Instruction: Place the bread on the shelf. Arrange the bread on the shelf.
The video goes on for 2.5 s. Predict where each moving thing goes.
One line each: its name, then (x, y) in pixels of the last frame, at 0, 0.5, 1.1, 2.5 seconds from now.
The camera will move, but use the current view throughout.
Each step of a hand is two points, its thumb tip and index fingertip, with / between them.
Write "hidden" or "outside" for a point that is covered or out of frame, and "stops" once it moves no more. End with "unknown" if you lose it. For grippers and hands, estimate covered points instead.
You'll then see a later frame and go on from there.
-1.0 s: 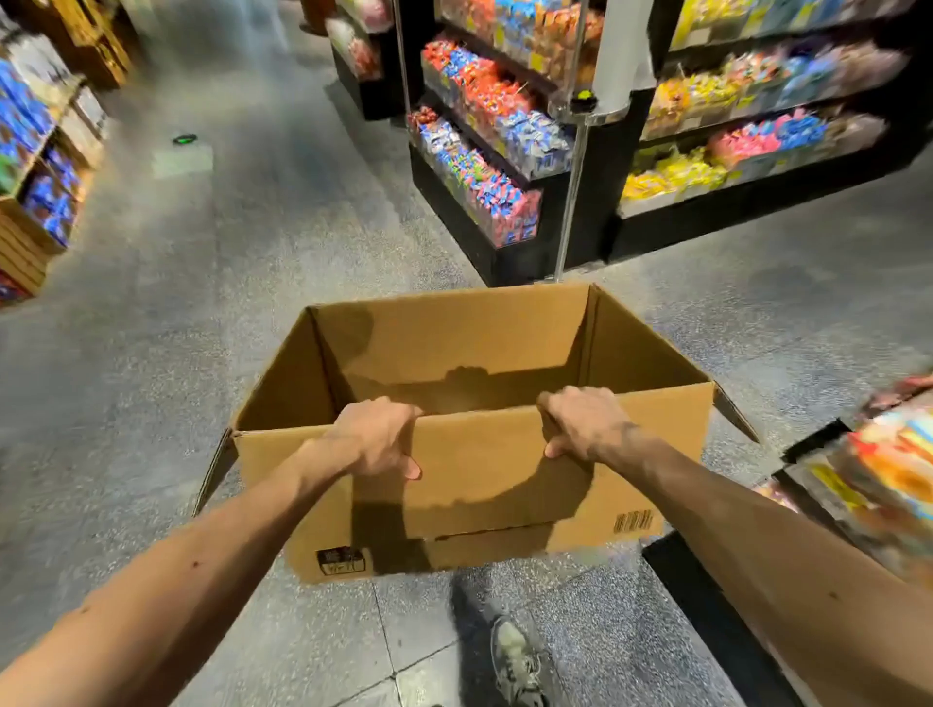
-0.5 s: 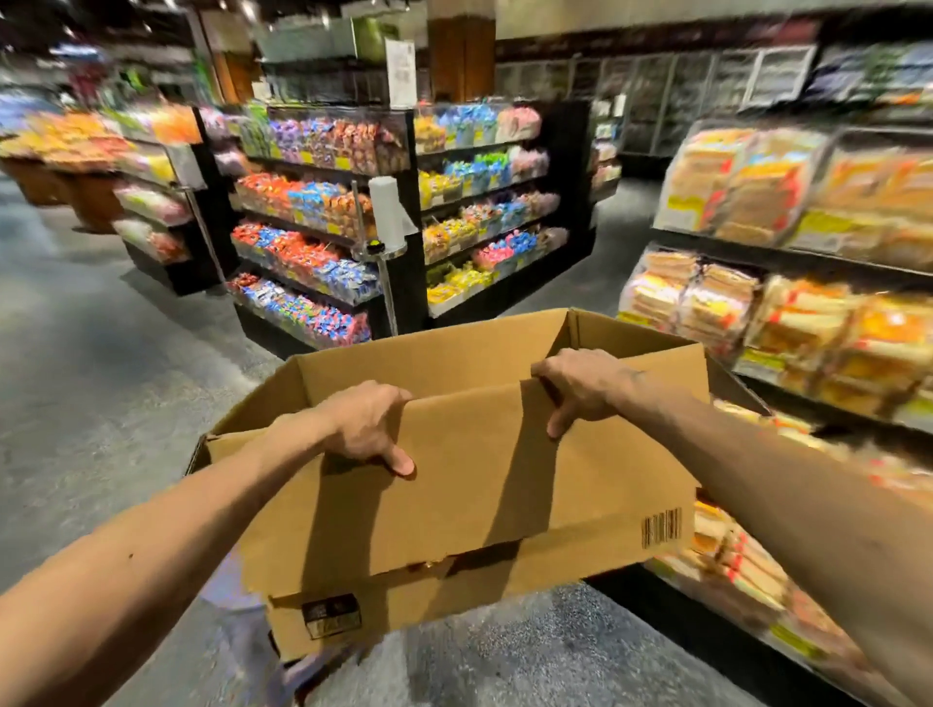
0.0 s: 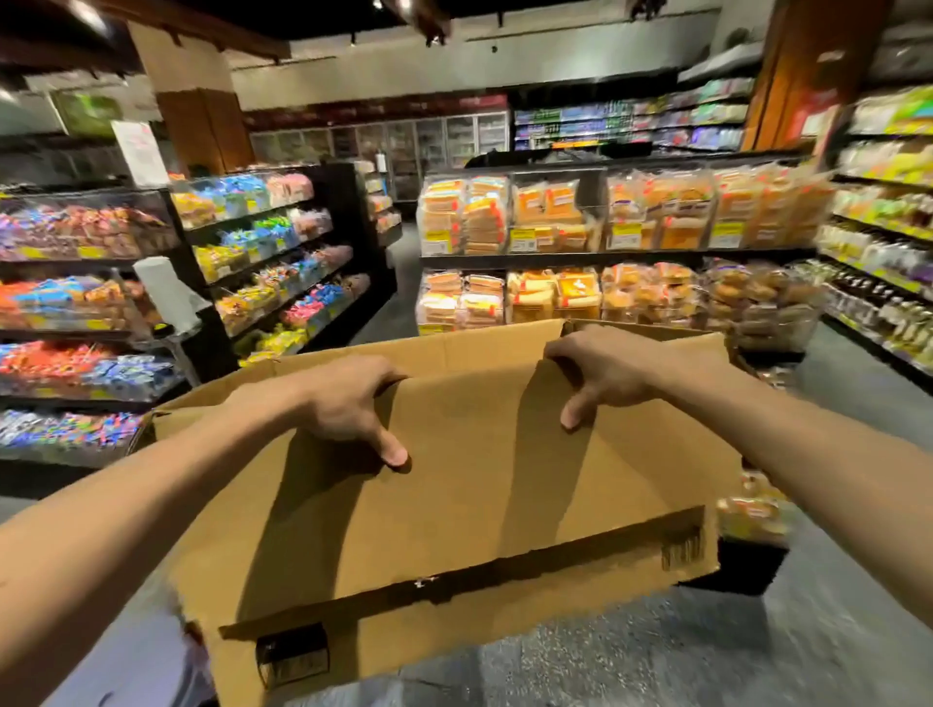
open brown cardboard box: (452, 496) outside outside outside
left hand: (410, 461)/(419, 405) (895, 524)/(884, 467) outside outside
right hand: (553, 421)/(540, 367) outside outside outside

